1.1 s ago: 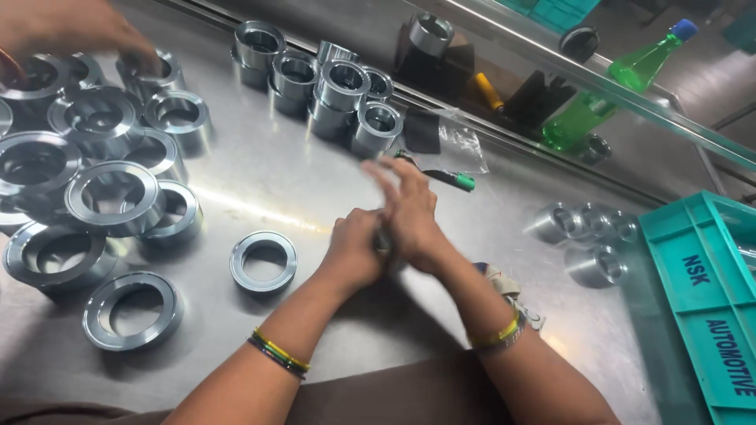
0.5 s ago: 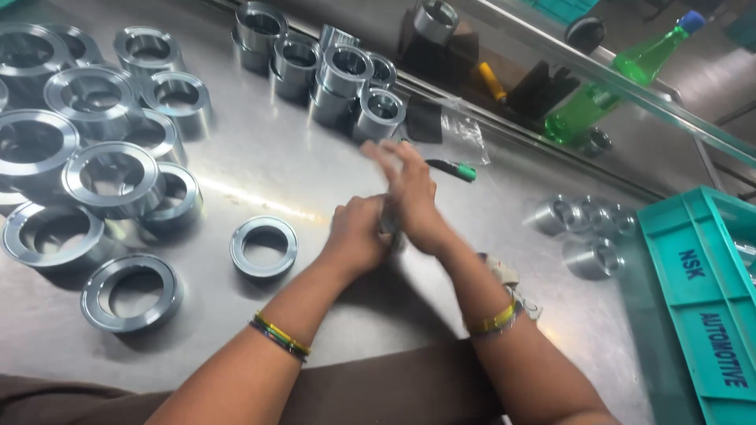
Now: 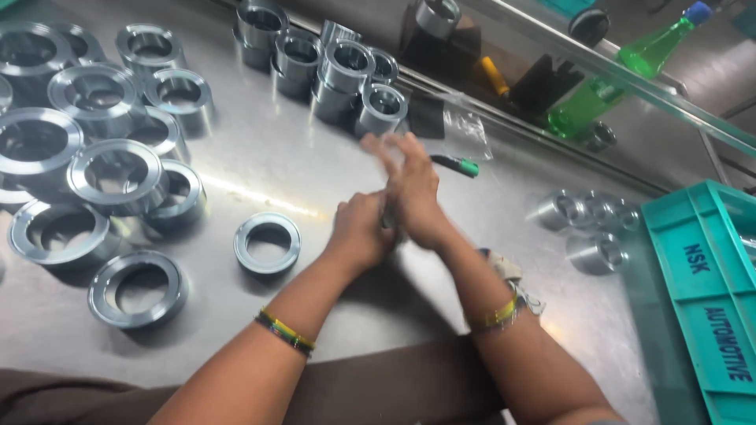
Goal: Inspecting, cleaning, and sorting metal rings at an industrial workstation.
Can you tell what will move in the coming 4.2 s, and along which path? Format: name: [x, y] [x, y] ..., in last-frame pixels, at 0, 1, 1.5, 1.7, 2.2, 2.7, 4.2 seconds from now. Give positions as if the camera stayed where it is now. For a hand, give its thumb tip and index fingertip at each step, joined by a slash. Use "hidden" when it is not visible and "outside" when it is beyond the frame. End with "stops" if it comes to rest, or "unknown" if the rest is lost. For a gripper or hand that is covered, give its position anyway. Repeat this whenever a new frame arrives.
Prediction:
small shiny steel ring: [387, 215] [390, 187] [398, 195] [400, 199] [405, 195] [377, 194] [549, 217]
small shiny steel ring: hidden hidden hidden hidden hidden [231, 178] [385, 217]
left hand: [398, 231]/[399, 211] [391, 211]/[385, 176] [388, 227]/[390, 190] [391, 232]/[392, 189] [392, 232]/[394, 189] [333, 179]/[356, 189] [388, 247]/[381, 236]
right hand: [389, 185]/[386, 143] [397, 190]/[403, 160] [407, 191]/[388, 178] [418, 181]/[382, 189] [403, 197]/[394, 174] [403, 198]/[383, 197] [537, 229]/[558, 202]

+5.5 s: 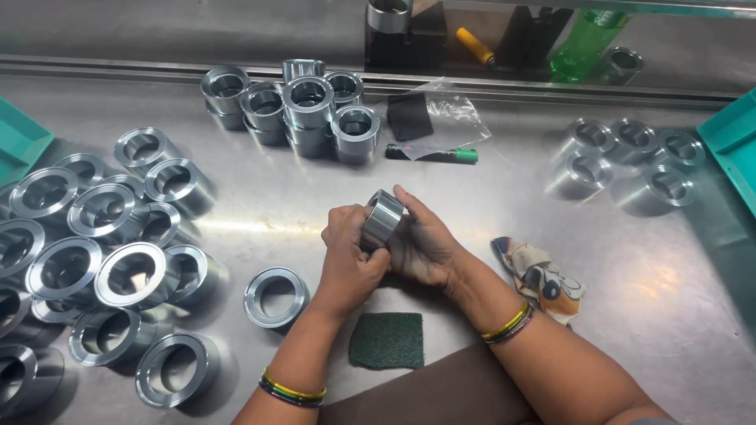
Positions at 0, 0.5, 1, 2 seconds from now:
small shiny steel ring: [384, 217] [377, 215] [383, 215] [366, 220]
left hand: [377, 253]/[375, 209] [383, 246]/[375, 213] [383, 250]/[378, 209] [307, 203]/[355, 213]
right hand: [392, 197]/[368, 197] [384, 210]/[370, 194] [395, 196]/[373, 193] [394, 197]/[383, 214]

